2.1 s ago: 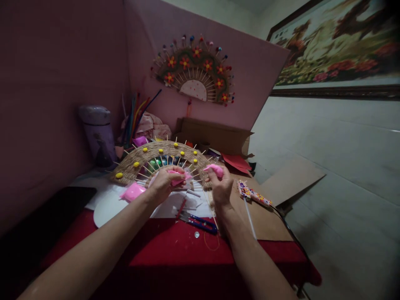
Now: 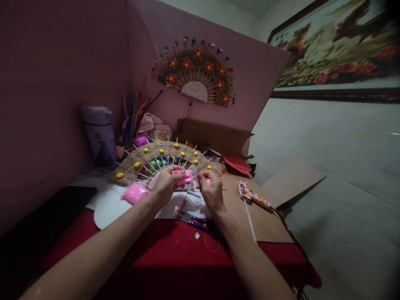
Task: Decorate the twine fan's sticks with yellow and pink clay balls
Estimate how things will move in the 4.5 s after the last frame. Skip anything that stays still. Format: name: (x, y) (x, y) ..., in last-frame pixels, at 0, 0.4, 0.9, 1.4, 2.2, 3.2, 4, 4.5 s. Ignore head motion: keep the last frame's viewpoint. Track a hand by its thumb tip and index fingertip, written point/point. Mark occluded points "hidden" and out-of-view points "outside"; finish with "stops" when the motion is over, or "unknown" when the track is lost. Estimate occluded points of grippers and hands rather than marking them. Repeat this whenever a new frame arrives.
opened bag of pink clay: (184, 178) (185, 177) (188, 184) (188, 185) (187, 189) (189, 191) (187, 191) (185, 189)
left hand: (188, 172)/(184, 170) (190, 174)/(187, 166) (195, 178)/(194, 174) (194, 176)/(192, 175) (193, 177)/(192, 178) (192, 179)/(190, 181) (190, 178)/(190, 181) (189, 174)/(187, 179)
right hand: (198, 173)/(198, 179) (198, 172)/(200, 171) (195, 175)/(200, 178) (196, 175)/(198, 178) (193, 177)/(196, 181) (191, 178)/(195, 183) (192, 179)/(195, 184) (194, 178)/(198, 183)

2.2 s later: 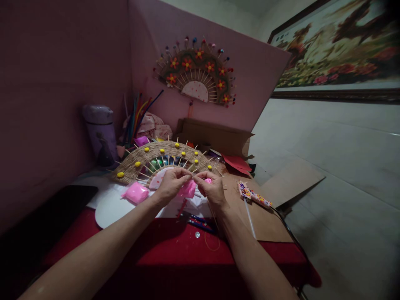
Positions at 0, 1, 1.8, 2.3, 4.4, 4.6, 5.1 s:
opened bag of pink clay: (188, 188) (190, 189) (189, 189) (187, 187) (151, 134) stops
lump of pink clay: (208, 181) (207, 182) (206, 182) (208, 182) (195, 169) (187, 170) (196, 171)
left hand: (194, 177)/(193, 177) (193, 179)/(191, 181) (191, 178)/(190, 180) (189, 173)/(187, 178) (198, 153)/(200, 162) (189, 151)/(189, 167) (196, 166)/(197, 164)

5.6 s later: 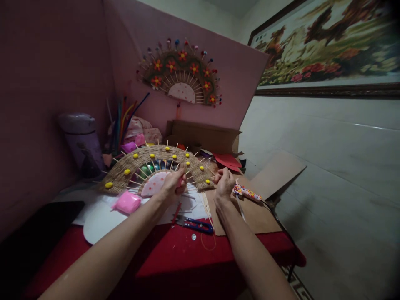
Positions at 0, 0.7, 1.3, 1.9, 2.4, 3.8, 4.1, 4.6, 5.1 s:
lump of pink clay: (182, 180) (189, 176) hidden hidden (191, 176) (192, 173) (192, 174) (192, 176) (189, 173)
left hand: (187, 164)/(185, 177) (193, 169)/(193, 170) (194, 187)/(196, 185) (190, 179)/(195, 176) (196, 168)/(196, 173) (198, 171)/(195, 172) (197, 173)/(194, 173) (196, 177)/(190, 176) (193, 167)/(191, 168)
right hand: (226, 166)/(220, 171) (220, 171)/(216, 169) (217, 173)/(216, 171) (216, 170)/(215, 165) (201, 173)/(197, 171) (196, 175)/(195, 174) (196, 176)/(195, 175) (194, 177)/(193, 178) (211, 165)/(209, 168)

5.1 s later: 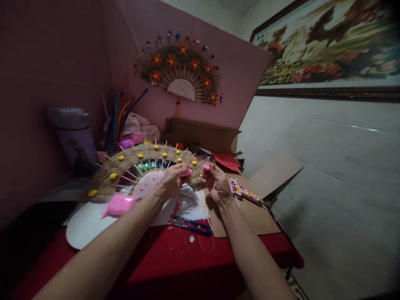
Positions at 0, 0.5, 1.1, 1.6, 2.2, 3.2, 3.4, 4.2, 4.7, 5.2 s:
lump of pink clay: (187, 172) (187, 180) (187, 183) (186, 183) (186, 182) (186, 179) (187, 178) (189, 176) (187, 182) (188, 181)
small pink clay ball: (206, 168) (195, 170) (197, 173) (195, 173) (197, 174) (205, 167) (206, 169) (202, 170) (196, 172) (195, 172)
left hand: (191, 166)/(190, 167) (197, 168)/(194, 177) (197, 170)/(195, 178) (197, 169)/(193, 177) (198, 171)/(194, 178) (190, 173)/(192, 173) (190, 174)/(193, 173) (195, 169)/(194, 173) (196, 169)/(193, 177) (198, 171)/(193, 179)
right hand: (211, 165)/(208, 168) (195, 174)/(195, 172) (196, 173)/(196, 172) (196, 172)/(196, 174) (195, 174)/(195, 173) (207, 167)/(207, 165) (205, 168)/(206, 168) (204, 167)/(204, 170) (197, 171)/(197, 170) (196, 173)/(195, 171)

